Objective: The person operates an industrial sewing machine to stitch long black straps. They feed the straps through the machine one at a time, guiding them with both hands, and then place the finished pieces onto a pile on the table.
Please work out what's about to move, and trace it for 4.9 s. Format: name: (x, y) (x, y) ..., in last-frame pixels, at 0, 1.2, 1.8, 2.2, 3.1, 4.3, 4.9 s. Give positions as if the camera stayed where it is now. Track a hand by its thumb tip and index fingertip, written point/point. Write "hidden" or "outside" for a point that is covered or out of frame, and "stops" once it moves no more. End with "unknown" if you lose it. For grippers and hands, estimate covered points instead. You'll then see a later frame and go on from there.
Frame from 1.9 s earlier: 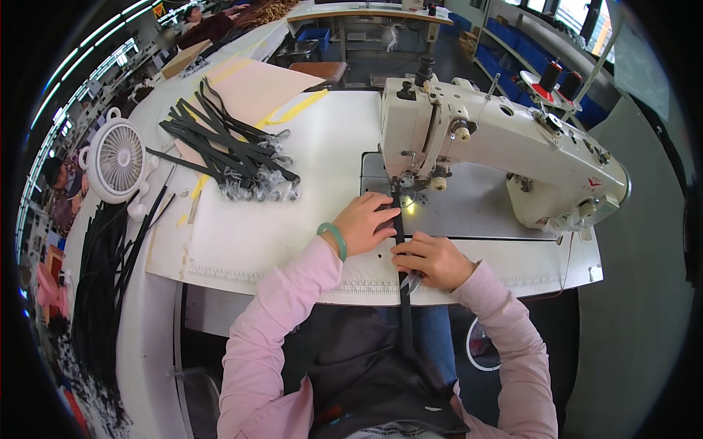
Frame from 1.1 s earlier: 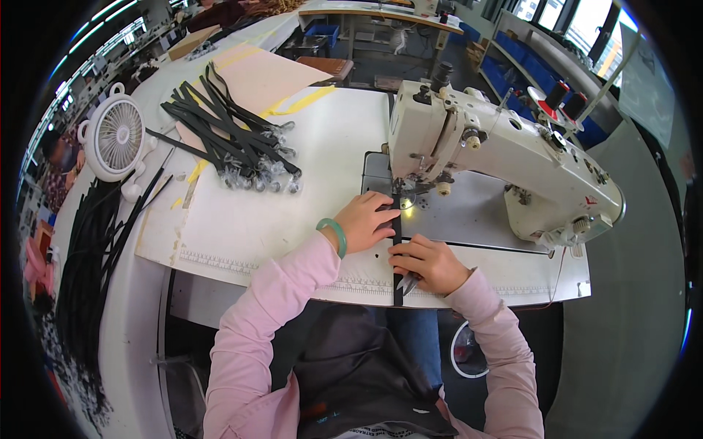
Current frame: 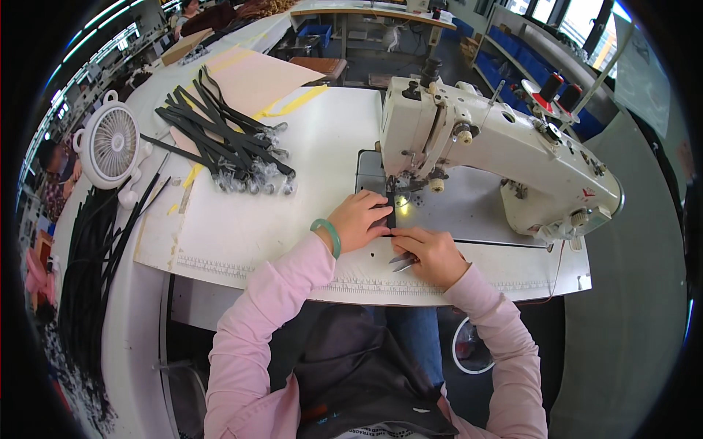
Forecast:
black strap with metal clasp: (391, 209) (386, 183) (390, 182) (390, 182) (328, 139) (327, 133) (331, 132)
left hand: (383, 231)/(389, 210) (377, 182)/(381, 179) (380, 181)/(388, 176) (382, 180)/(389, 176) (379, 193)/(376, 191) stops
right hand: (411, 254)/(400, 244) (559, 210)/(556, 198) (615, 213)/(610, 212) (622, 193)/(620, 198) (620, 199)/(614, 204) (619, 207)/(612, 203) (621, 199)/(615, 202)

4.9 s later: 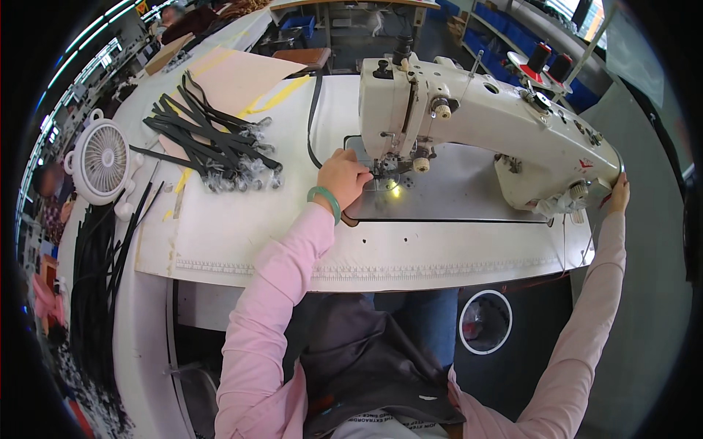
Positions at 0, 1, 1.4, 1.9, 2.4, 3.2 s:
black strap with metal clasp: (311, 123) (318, 134) (327, 142) (326, 142) (330, 194) (394, 290)
metal thread snips: hidden hidden hidden hidden (426, 244) (399, 267)
left hand: (365, 177)/(362, 175) (370, 200)/(362, 195) (382, 212)/(378, 210) (383, 210)/(378, 206) (382, 261)/(382, 257) (397, 370)/(399, 359)
right hand: (617, 168)/(612, 171) (618, 173)/(613, 177) (612, 183)/(606, 179) (597, 194)/(588, 190) (426, 240)/(419, 230) (400, 260)/(391, 255)

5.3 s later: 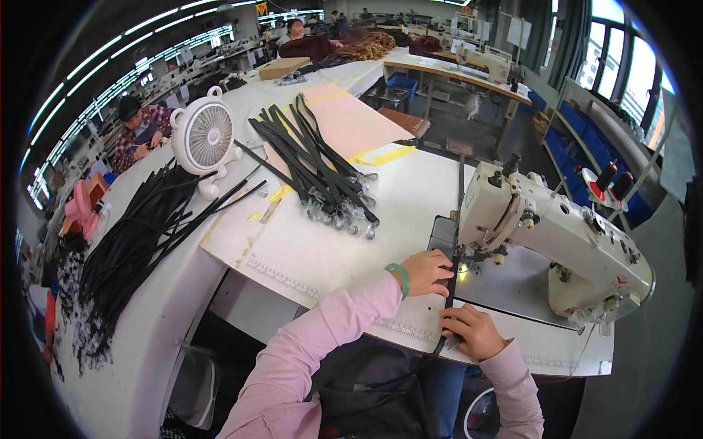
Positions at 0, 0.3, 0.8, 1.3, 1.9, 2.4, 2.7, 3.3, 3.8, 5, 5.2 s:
black strap with metal clasp: (451, 288) (451, 287) (453, 286) (450, 291) (451, 286) (453, 271) (454, 264) (455, 254) stops
metal thread snips: (451, 341) (451, 342) (451, 342) (448, 343) (454, 357) (465, 325) (468, 311) hidden hidden hidden hidden
left hand: (444, 295)/(450, 275) (444, 296)/(450, 274) (444, 296)/(450, 275) (441, 295)/(448, 273) (442, 296)/(448, 274) (443, 289)/(447, 274) (439, 280)/(448, 273) (447, 279)/(451, 268) (442, 274)/(449, 269) stops
right hand: (452, 335)/(445, 325) (450, 334)/(445, 326) (448, 335)/(444, 326) (445, 337)/(443, 326) (452, 347)/(446, 335) (465, 325)/(455, 309) (467, 310)/(457, 294) (591, 294)/(594, 283) (654, 281)/(650, 284) (660, 281)/(656, 285) (655, 283)/(649, 290)

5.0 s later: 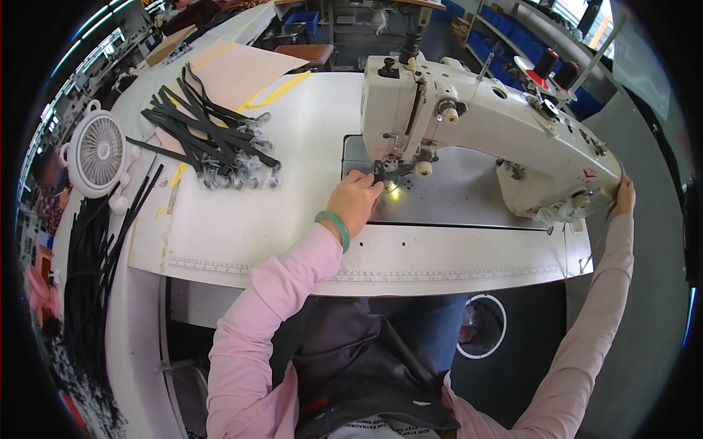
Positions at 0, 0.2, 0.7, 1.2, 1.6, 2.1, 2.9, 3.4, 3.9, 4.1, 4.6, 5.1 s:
black strap with metal clasp: (379, 171) (378, 171) (379, 171) (378, 170) (374, 171) (378, 170) (377, 170) (376, 171) (358, 106) (357, 110) (352, 115) (352, 115)
black strap with metal clasp: hidden hidden hidden hidden hidden hidden hidden hidden (231, 136) (231, 136) (233, 142) (330, 295)
sewing machine handwheel: (619, 178) (622, 177) (624, 180) (623, 180) (617, 174) (621, 179) (619, 178) (619, 180) (621, 172) (613, 175) (629, 189) (629, 189)
left hand: (373, 196)/(381, 185) (371, 196)/(379, 185) (374, 195)/(380, 186) (375, 196)/(380, 189) (371, 193)/(375, 190) (371, 192)/(375, 190) (367, 196)/(376, 186) (371, 196)/(373, 191) (355, 155)/(354, 155) (352, 155)/(352, 154) (290, 173)/(301, 157) (380, 229)/(384, 222)
right hand: (630, 175)/(626, 179) (624, 177)/(618, 183) (625, 178)/(619, 184) (624, 188)/(618, 188) (626, 178)/(625, 177) (624, 190)/(617, 189) (624, 186)/(618, 185) (617, 198)/(608, 193) (627, 181)/(622, 182) (614, 194)/(608, 189) (571, 219)/(557, 214) (386, 331)/(365, 339)

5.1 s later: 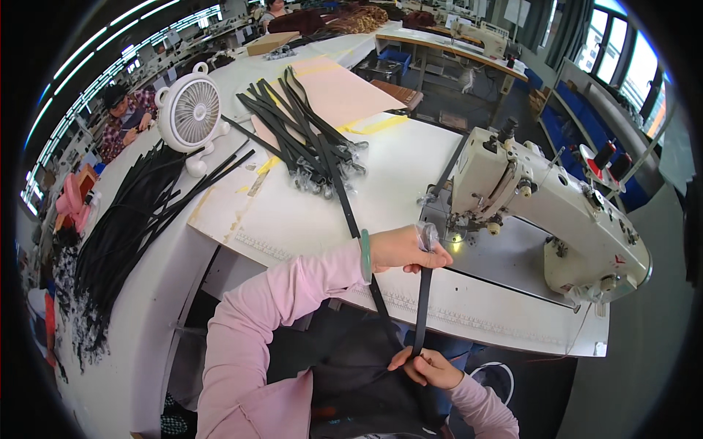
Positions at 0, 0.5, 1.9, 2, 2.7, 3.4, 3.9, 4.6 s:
black strap with metal clasp: (384, 313) (415, 327) (414, 297) (414, 297) (412, 299) (406, 303) (412, 302) (399, 298)
left hand: (444, 268)/(445, 265) (397, 264)/(412, 234) (432, 243)/(443, 233) (432, 243)/(444, 234) (433, 246)/(444, 235) (432, 247)/(442, 235) (436, 246)/(445, 234) (430, 247)/(437, 237)
right hand: (419, 358)/(395, 362) (407, 359)/(397, 368) (650, 245)/(650, 249) (651, 245)/(651, 250) (643, 287)/(639, 284) (647, 276)/(645, 274) (637, 292)/(634, 289) (641, 270)/(636, 271)

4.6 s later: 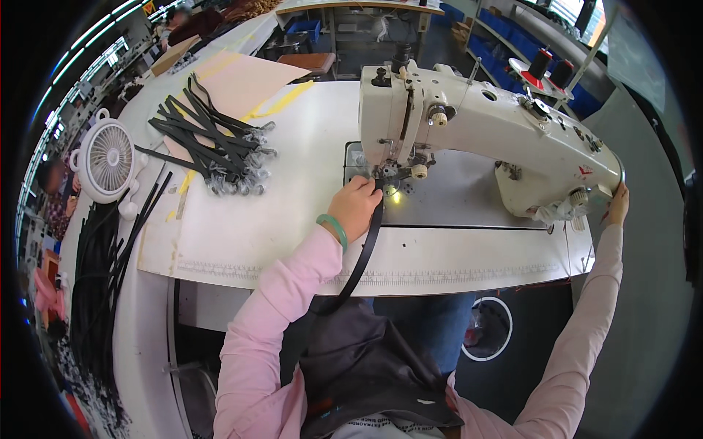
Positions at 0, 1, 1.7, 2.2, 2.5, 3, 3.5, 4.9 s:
black strap with metal clasp: (360, 267) (368, 262) (367, 267) (366, 268) (374, 267) (385, 272) (391, 275) (387, 262)
metal thread snips: hidden hidden hidden hidden hidden (435, 268) (410, 267) (384, 189)
sewing machine handwheel: (618, 176) (634, 185) (625, 180) (619, 172) (629, 183) stops
left hand: (378, 205)/(382, 192) (388, 198)/(391, 187) (373, 201)/(383, 190) (377, 200)/(380, 193) (375, 204)/(385, 192) (378, 214)/(385, 202) (372, 207)/(385, 196) (357, 207)/(359, 184)
right hand: (625, 183)/(619, 184) (640, 175)/(640, 181) (627, 196)/(619, 191) (628, 181)/(623, 186) (626, 203)/(622, 202) (428, 251)/(420, 238) (400, 264)/(392, 250) (398, 200)/(402, 190)

